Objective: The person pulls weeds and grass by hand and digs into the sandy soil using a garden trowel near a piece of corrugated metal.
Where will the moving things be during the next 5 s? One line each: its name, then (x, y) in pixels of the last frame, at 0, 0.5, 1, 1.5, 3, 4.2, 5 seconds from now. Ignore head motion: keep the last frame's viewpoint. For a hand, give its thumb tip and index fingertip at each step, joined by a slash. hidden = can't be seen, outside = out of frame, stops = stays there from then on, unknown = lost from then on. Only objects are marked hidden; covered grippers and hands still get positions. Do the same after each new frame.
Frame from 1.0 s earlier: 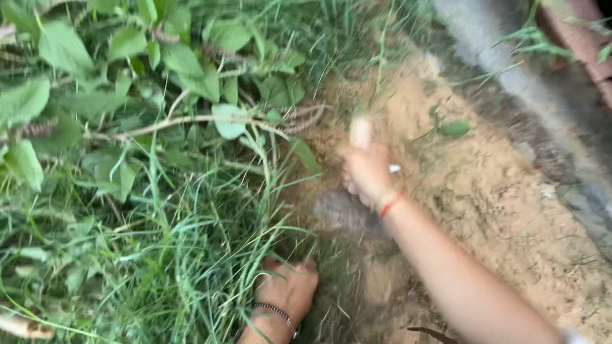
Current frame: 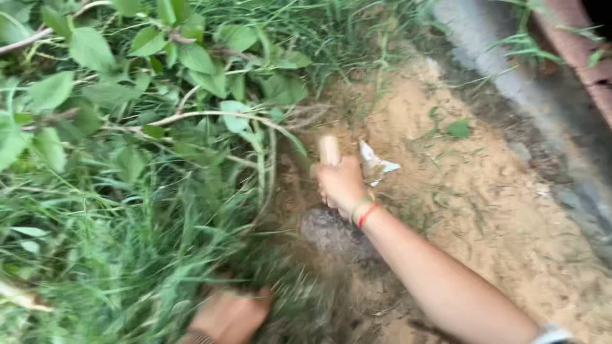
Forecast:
wooden-handled garden trowel: (335, 215) (424, 202) (440, 213) (450, 228) (396, 219) (394, 247) (337, 183)
clump of thin grass: (234, 282) (136, 316) (228, 266) (236, 285) (236, 285) hidden hidden
bunch of leafy weeds with roots: hidden hidden hidden hidden (318, 302) (246, 181) (221, 166)
left hand: (247, 311)/(257, 299) (100, 324)/(126, 303) (225, 266)/(224, 236) (380, 318)/(366, 256) (308, 325)/(313, 321) (233, 204)/(236, 188) (225, 193)/(216, 181)
right hand: (317, 152)/(323, 159) (423, 156)/(435, 153) (434, 175)/(446, 175) (453, 205)/(457, 200) (413, 194)/(421, 192) (416, 226)/(428, 222) (356, 155)/(363, 161)

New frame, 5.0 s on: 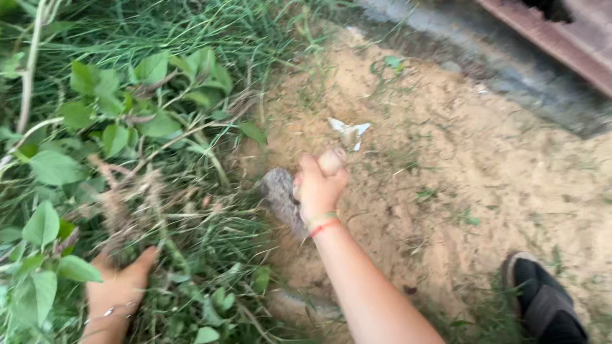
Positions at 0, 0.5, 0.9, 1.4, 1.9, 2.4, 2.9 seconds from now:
wooden-handled garden trowel: (295, 191) (287, 189) (326, 125) (357, 212) (257, 305) (127, 111) (4, 86)
bunch of leafy weeds with roots: (134, 220) (132, 201) (136, 200) (156, 204) (155, 192) outside outside
left hand: (156, 252)/(135, 240) (150, 234)/(127, 225) (151, 228)/(127, 217) (169, 235)/(124, 228) (172, 233)/(127, 209) (131, 211)/(40, 150) (133, 282)/(74, 218)
right hand: (305, 153)/(313, 157) (319, 130)/(314, 140) (371, 92)/(364, 101) (368, 174)/(368, 179) (242, 281)/(254, 274) outside outside

